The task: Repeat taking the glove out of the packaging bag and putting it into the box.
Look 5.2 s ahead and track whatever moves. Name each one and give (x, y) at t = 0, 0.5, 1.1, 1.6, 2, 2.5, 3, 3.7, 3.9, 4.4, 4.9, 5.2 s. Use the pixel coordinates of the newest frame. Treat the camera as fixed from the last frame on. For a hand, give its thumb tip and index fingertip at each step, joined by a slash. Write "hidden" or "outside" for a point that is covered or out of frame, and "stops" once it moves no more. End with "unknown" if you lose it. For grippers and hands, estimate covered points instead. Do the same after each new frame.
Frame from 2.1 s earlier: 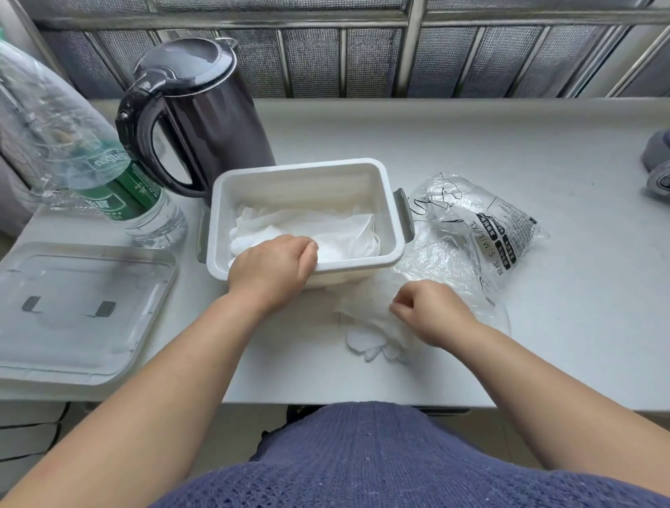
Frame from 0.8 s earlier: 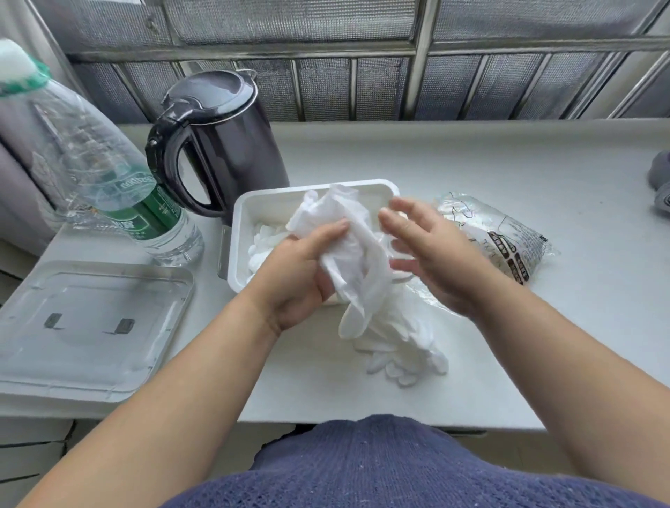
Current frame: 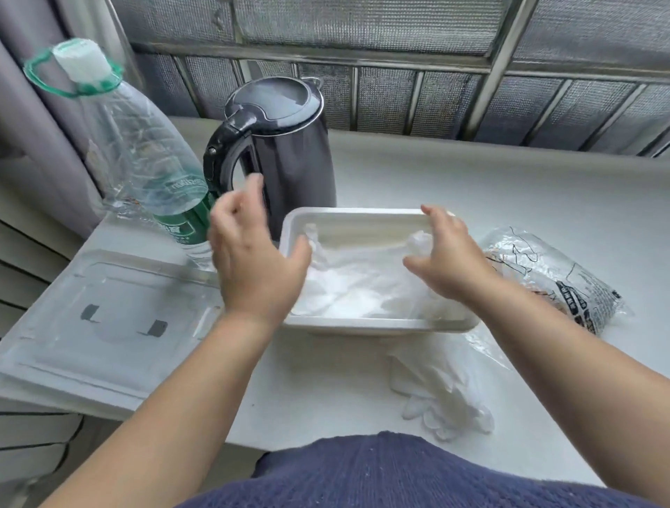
white disposable glove: (361, 278) (368, 291) (384, 289) (384, 289) (384, 289) (384, 289) (384, 289) hidden hidden hidden hidden hidden
white disposable glove: hidden hidden hidden (445, 381) (484, 404) (494, 402) (533, 400) (417, 299) (408, 295) (367, 229) (371, 281) (382, 287)
left hand: (300, 231)/(259, 181) (349, 283)/(334, 267) (375, 289)/(370, 269) (397, 313)/(387, 299) (453, 364)/(439, 369) (454, 348)/(451, 346) (486, 330)/(485, 345) (318, 234)/(330, 228) (323, 242)/(296, 218) (330, 206)/(367, 211) (320, 266)/(296, 239) (357, 263)/(368, 257)
right hand: (407, 250)/(418, 202) (398, 293)/(399, 274) (443, 272)/(436, 269) (460, 371)/(456, 377) (473, 363)/(475, 380) (477, 383)/(479, 393) (486, 375)/(499, 323) (442, 298)/(439, 281) (427, 265)/(417, 254) (381, 236)/(373, 210) (411, 267)/(407, 217) (415, 258)/(405, 230)

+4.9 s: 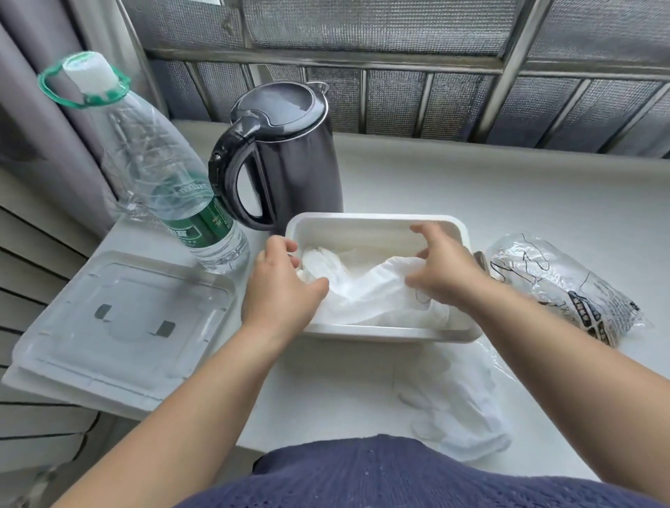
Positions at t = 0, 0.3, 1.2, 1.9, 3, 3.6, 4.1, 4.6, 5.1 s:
white disposable glove: (368, 290) (380, 295) (371, 294) (380, 308) (380, 308) (380, 308) hidden hidden hidden
white disposable glove: (455, 403) (455, 403) (455, 403) (455, 403) (463, 406) (486, 376) (376, 280) (356, 295) (374, 300)
left hand: (319, 271)/(296, 244) (358, 269)/(369, 262) (349, 321)/(347, 265) (376, 303)/(376, 295) (394, 332)/(363, 329) (489, 344)/(488, 328) (336, 253)/(337, 235) (313, 243)/(323, 226) (350, 300)/(365, 281)
right hand: (412, 273)/(410, 222) (417, 264)/(408, 235) (409, 308)/(404, 287) (432, 281)/(429, 269) (477, 368)/(476, 387) (487, 303)/(468, 303) (417, 273)/(422, 260) (410, 257)/(405, 239) (432, 276)/(417, 255)

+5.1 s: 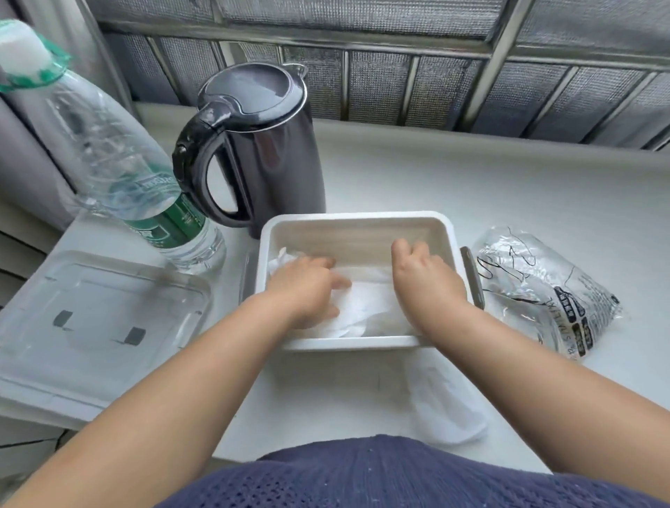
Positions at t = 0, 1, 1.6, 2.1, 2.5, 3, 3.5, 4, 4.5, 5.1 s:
white disposable glove: (361, 304) (377, 314) (377, 314) (377, 314) hidden hidden hidden hidden hidden hidden
white disposable glove: (442, 398) (442, 398) (430, 394) (434, 325) (379, 291) (374, 253) (386, 278) (357, 292) (360, 300) (372, 301)
left hand: (336, 302)/(352, 281) (376, 319)/(384, 303) (393, 324)/(364, 329) (420, 256)/(441, 282) (379, 254)/(388, 241) (320, 254)/(295, 233) (385, 235)/(399, 245) (326, 254)/(318, 215) (354, 311)/(341, 281) (382, 299)/(386, 280)
right hand: (421, 277)/(405, 254) (451, 303)/(436, 295) (444, 376)/(446, 364) (478, 259)/(479, 284) (411, 250)/(370, 252) (382, 225)/(404, 225) (371, 228)/(368, 233) (407, 257)/(412, 228) (374, 303)/(389, 268) (433, 294)/(422, 282)

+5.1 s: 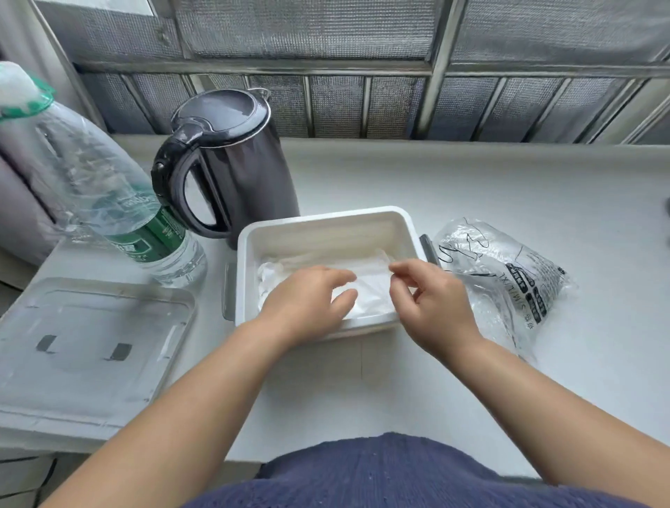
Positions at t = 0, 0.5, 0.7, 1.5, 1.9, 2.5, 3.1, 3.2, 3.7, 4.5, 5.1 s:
white disposable glove: hidden hidden hidden hidden (528, 281) (530, 252) (511, 274) (514, 275) (499, 296) (520, 274) (513, 289)
clear printed plastic packaging bag: (502, 281) (497, 281) (493, 287) (479, 270) (498, 287) (522, 245) (508, 256) (508, 258) (508, 263) (507, 252) (506, 254)
left hand: (355, 286)/(359, 271) (467, 350)/(470, 336) (469, 346)/(480, 326) (491, 290)/(490, 266) (491, 295)/(501, 285) (494, 268)/(496, 259) (490, 298)/(492, 298) (498, 296)/(506, 296) (470, 319)/(484, 313) (498, 279)/(505, 280) (440, 235)/(455, 241)
right hand: (398, 274)/(389, 267) (519, 292)/(511, 307) (523, 275)/(524, 289) (531, 257)/(523, 268) (543, 236)/(540, 242) (578, 222)/(573, 221) (511, 293)/(500, 263) (505, 304)/(498, 264) (524, 282)/(530, 290) (496, 285)/(484, 264) (503, 279)/(488, 269)

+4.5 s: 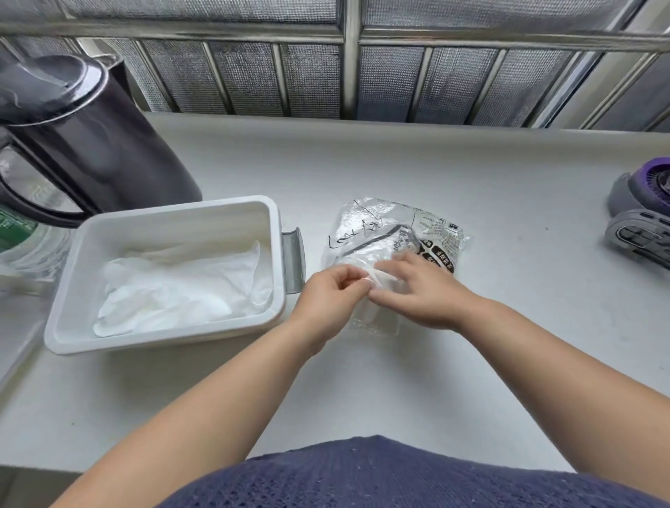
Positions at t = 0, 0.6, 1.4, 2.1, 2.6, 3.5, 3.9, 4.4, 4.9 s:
white disposable glove: (377, 278) (311, 302) (27, 306) (96, 265) (171, 285) stops
clear printed plastic packaging bag: (396, 249) (398, 251) (385, 257) (385, 257) (385, 257) (385, 257) (389, 264) (390, 260) (376, 290)
left hand: (372, 281)/(375, 282) (263, 234)/(269, 242) (37, 216)/(92, 219) (92, 236)/(90, 222) (168, 295)/(134, 306) (206, 290)/(210, 289) (270, 300)/(265, 302) (283, 279)/(278, 281) (324, 349)/(323, 345)
right hand: (367, 287)/(372, 261) (384, 280)/(377, 267) (70, 271)/(37, 268) (196, 238)/(175, 235) (221, 257)/(219, 253) (270, 258)/(265, 255) (356, 309)/(375, 300) (370, 281)/(370, 299) (369, 293)/(375, 316)

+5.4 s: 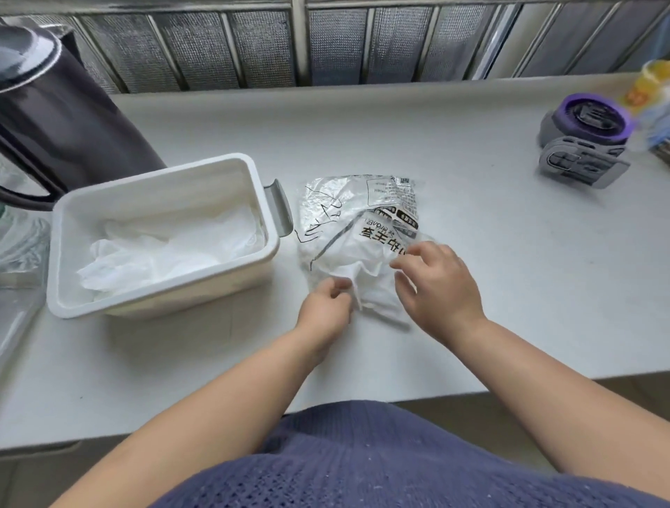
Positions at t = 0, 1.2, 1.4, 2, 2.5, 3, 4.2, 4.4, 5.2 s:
white disposable glove: (356, 274) (352, 274) (350, 271) (345, 280) (342, 259) (305, 238) (95, 247) (113, 218) (99, 203)
clear printed plastic packaging bag: (361, 236) (363, 214) (361, 215) (360, 220) (353, 224) (363, 221) (320, 205) stops
left hand: (344, 303)/(355, 289) (336, 262)/(336, 265) (334, 252)/(340, 250) (332, 282)/(330, 282) (299, 227)/(300, 227) (211, 209)/(216, 212) outside/(119, 185) (91, 208)/(129, 195) (69, 211)/outside
right hand: (405, 272)/(398, 270) (363, 232)/(354, 209) (364, 238)/(357, 212) (367, 257)/(348, 225) (381, 247)/(365, 211) (375, 242)/(376, 218) (88, 172)/(102, 183) (102, 137)/(138, 152) (107, 189)/(116, 134)

